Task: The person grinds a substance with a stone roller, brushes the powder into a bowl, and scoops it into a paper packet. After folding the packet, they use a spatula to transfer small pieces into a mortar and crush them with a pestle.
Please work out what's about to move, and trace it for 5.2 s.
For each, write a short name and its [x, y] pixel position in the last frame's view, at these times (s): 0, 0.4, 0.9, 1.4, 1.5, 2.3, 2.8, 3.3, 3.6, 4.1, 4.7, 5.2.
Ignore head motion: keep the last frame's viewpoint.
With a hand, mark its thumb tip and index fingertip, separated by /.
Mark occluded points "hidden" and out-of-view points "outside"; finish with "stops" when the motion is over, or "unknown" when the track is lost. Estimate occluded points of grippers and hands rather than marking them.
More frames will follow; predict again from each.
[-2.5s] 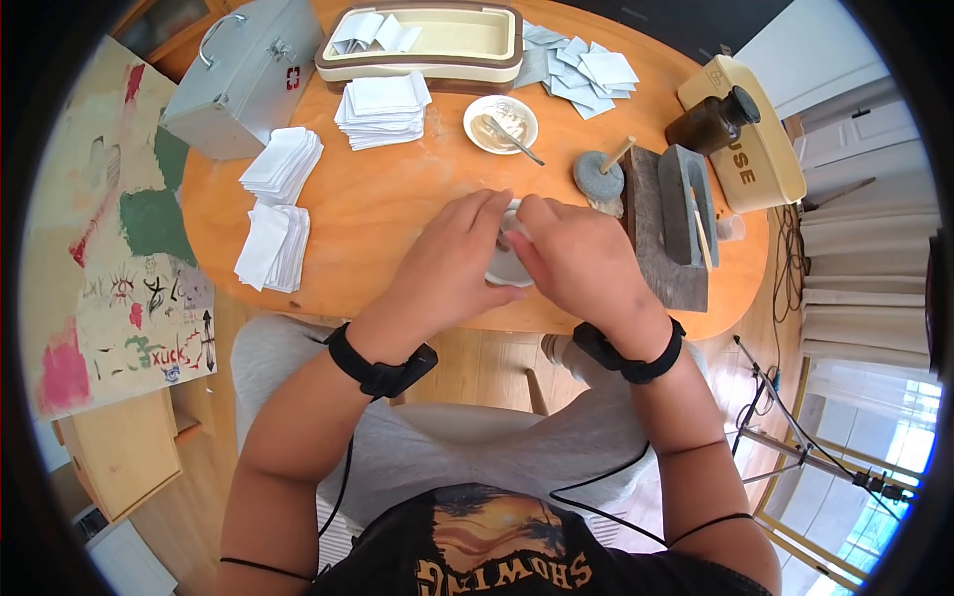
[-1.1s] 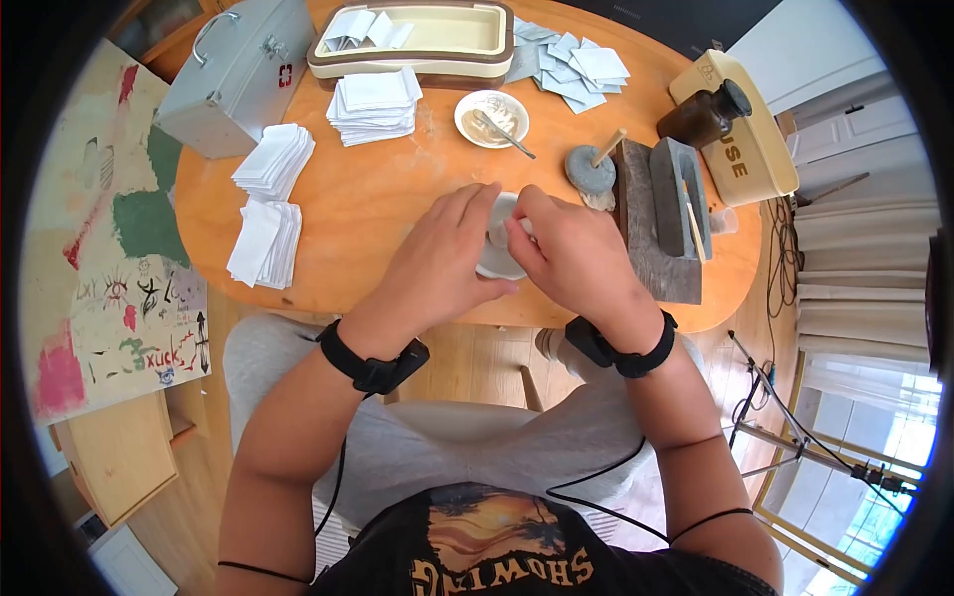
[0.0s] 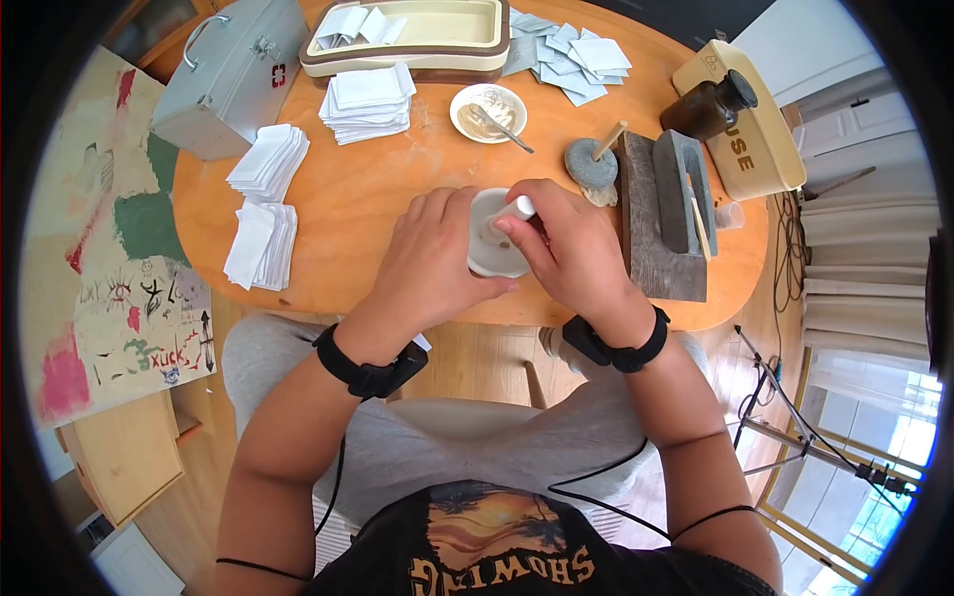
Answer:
white ceramic pestle: [508, 216] [507, 220] [507, 217] [510, 212] [505, 217] [513, 211] [515, 211] [518, 214] [525, 211] [528, 207] [511, 224] [507, 218]
right hand: [496, 225]/[514, 202] [494, 227]/[513, 203] [494, 221]/[513, 198] [495, 222]/[512, 196] [493, 224]/[509, 200] [500, 217]/[516, 198] [504, 215]/[523, 196] [506, 217]/[525, 199] [513, 215]/[531, 197] [516, 208]/[535, 193] [505, 232]/[516, 213] [503, 228]/[512, 207]

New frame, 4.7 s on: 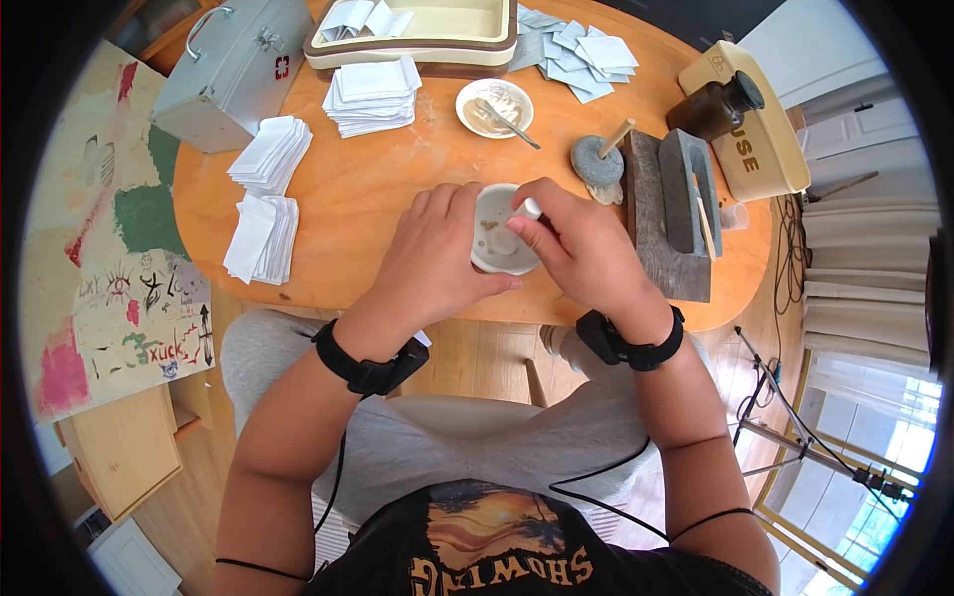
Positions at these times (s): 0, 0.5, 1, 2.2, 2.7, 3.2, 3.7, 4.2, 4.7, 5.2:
white ceramic pestle: [517, 221] [513, 214] [523, 213] [534, 216] [532, 211] [526, 209] [524, 210] [531, 213] [527, 212] [537, 196]
left hand: [505, 278]/[483, 188] [504, 278]/[485, 189] [507, 276]/[486, 189] [511, 275]/[491, 185] [510, 273]/[490, 183] [508, 273]/[490, 180] [502, 275]/[506, 184] stops
right hand: [511, 228]/[522, 209] [509, 224]/[519, 203] [519, 221]/[527, 203] [533, 223]/[538, 206] [528, 219]/[535, 201] [522, 219]/[536, 203] [524, 222]/[529, 201] [525, 221]/[532, 205] [520, 224]/[527, 208] [536, 199]/[543, 184]

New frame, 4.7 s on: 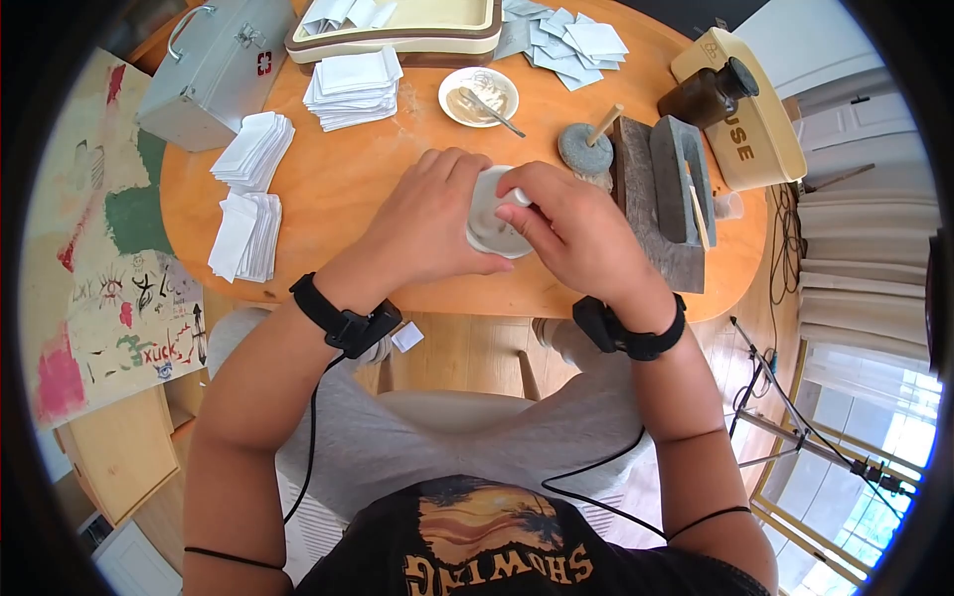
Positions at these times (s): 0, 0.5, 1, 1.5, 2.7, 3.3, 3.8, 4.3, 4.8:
white ceramic pestle: [510, 201] [520, 185] [514, 192] [515, 192] [524, 195] [522, 204] [524, 205] [525, 204] [527, 189]
right hand: [502, 215]/[510, 197] [519, 188]/[526, 172] [514, 198]/[522, 181] [516, 199]/[521, 182] [524, 197]/[531, 184] [524, 207]/[529, 189] [527, 206]/[534, 191] [528, 206]/[531, 189] [534, 195]/[538, 180]

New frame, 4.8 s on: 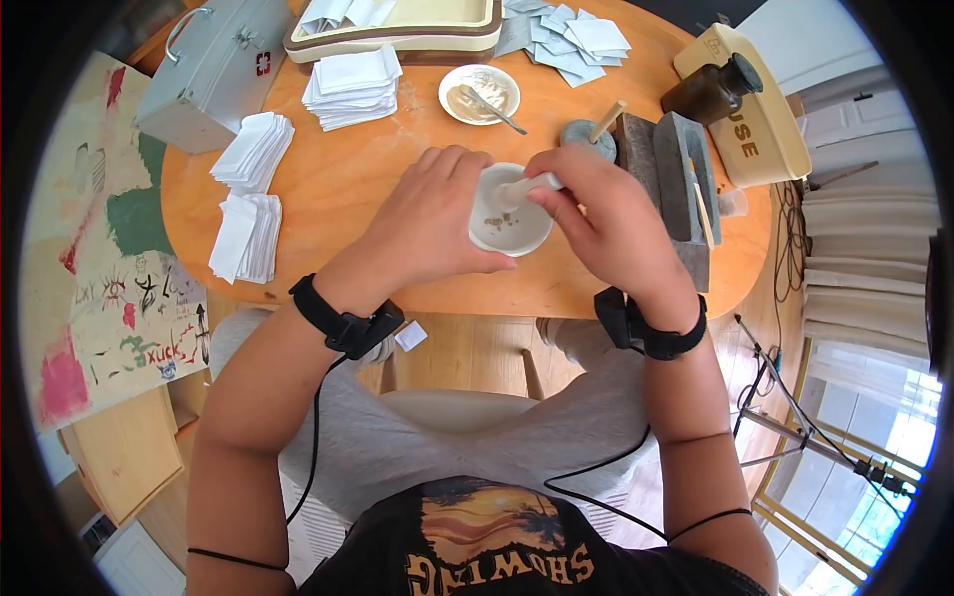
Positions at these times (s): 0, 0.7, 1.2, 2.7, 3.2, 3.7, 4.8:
white ceramic pestle: [528, 188] [510, 199] [511, 207] [531, 184] [510, 206] [511, 216] [518, 199]
right hand: [535, 194]/[539, 178] [531, 198]/[552, 186] [510, 197]/[535, 194] [547, 157]/[568, 167] [516, 199]/[534, 203] [512, 196]/[534, 198] [508, 217]/[521, 195]

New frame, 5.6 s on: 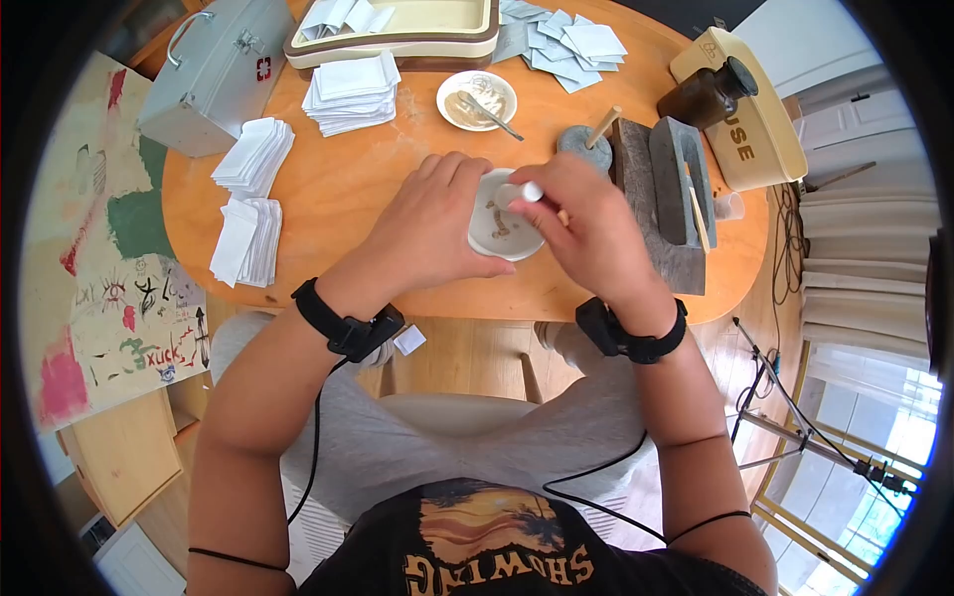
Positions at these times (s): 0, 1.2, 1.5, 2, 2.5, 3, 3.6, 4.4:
white ceramic pestle: [519, 195] [521, 214] [531, 196] [524, 200] [525, 193] [527, 200] [521, 213] [520, 214]

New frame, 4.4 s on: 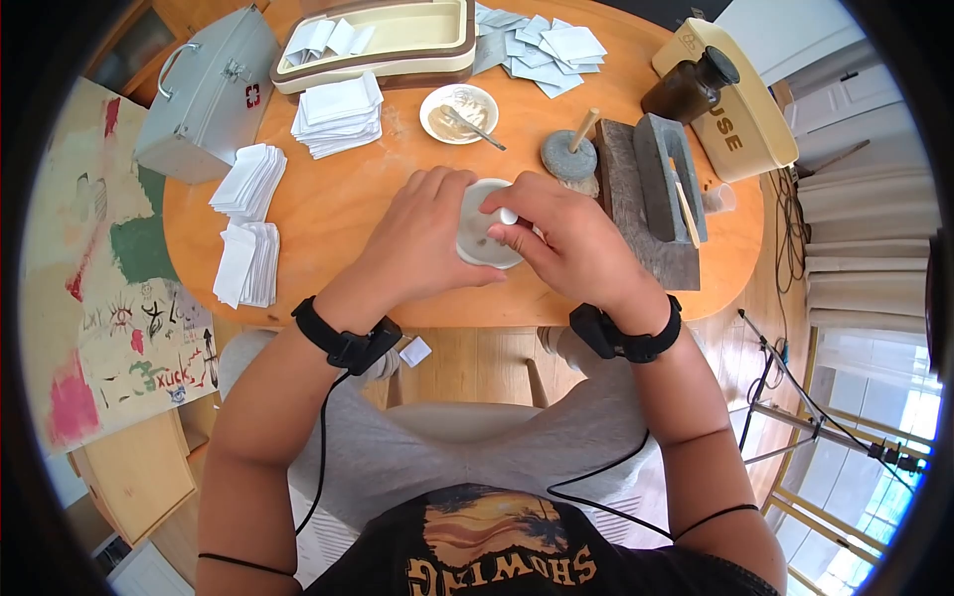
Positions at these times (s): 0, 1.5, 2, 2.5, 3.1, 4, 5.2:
white ceramic pestle: [502, 223] [504, 203] [518, 202] [505, 225] [518, 210] [508, 219] [515, 209]
right hand: [499, 227]/[499, 208] [504, 214]/[510, 197] [511, 212]/[515, 196] [503, 227]/[505, 209] [510, 219]/[512, 202] [502, 227]/[505, 206] [510, 219]/[512, 202]

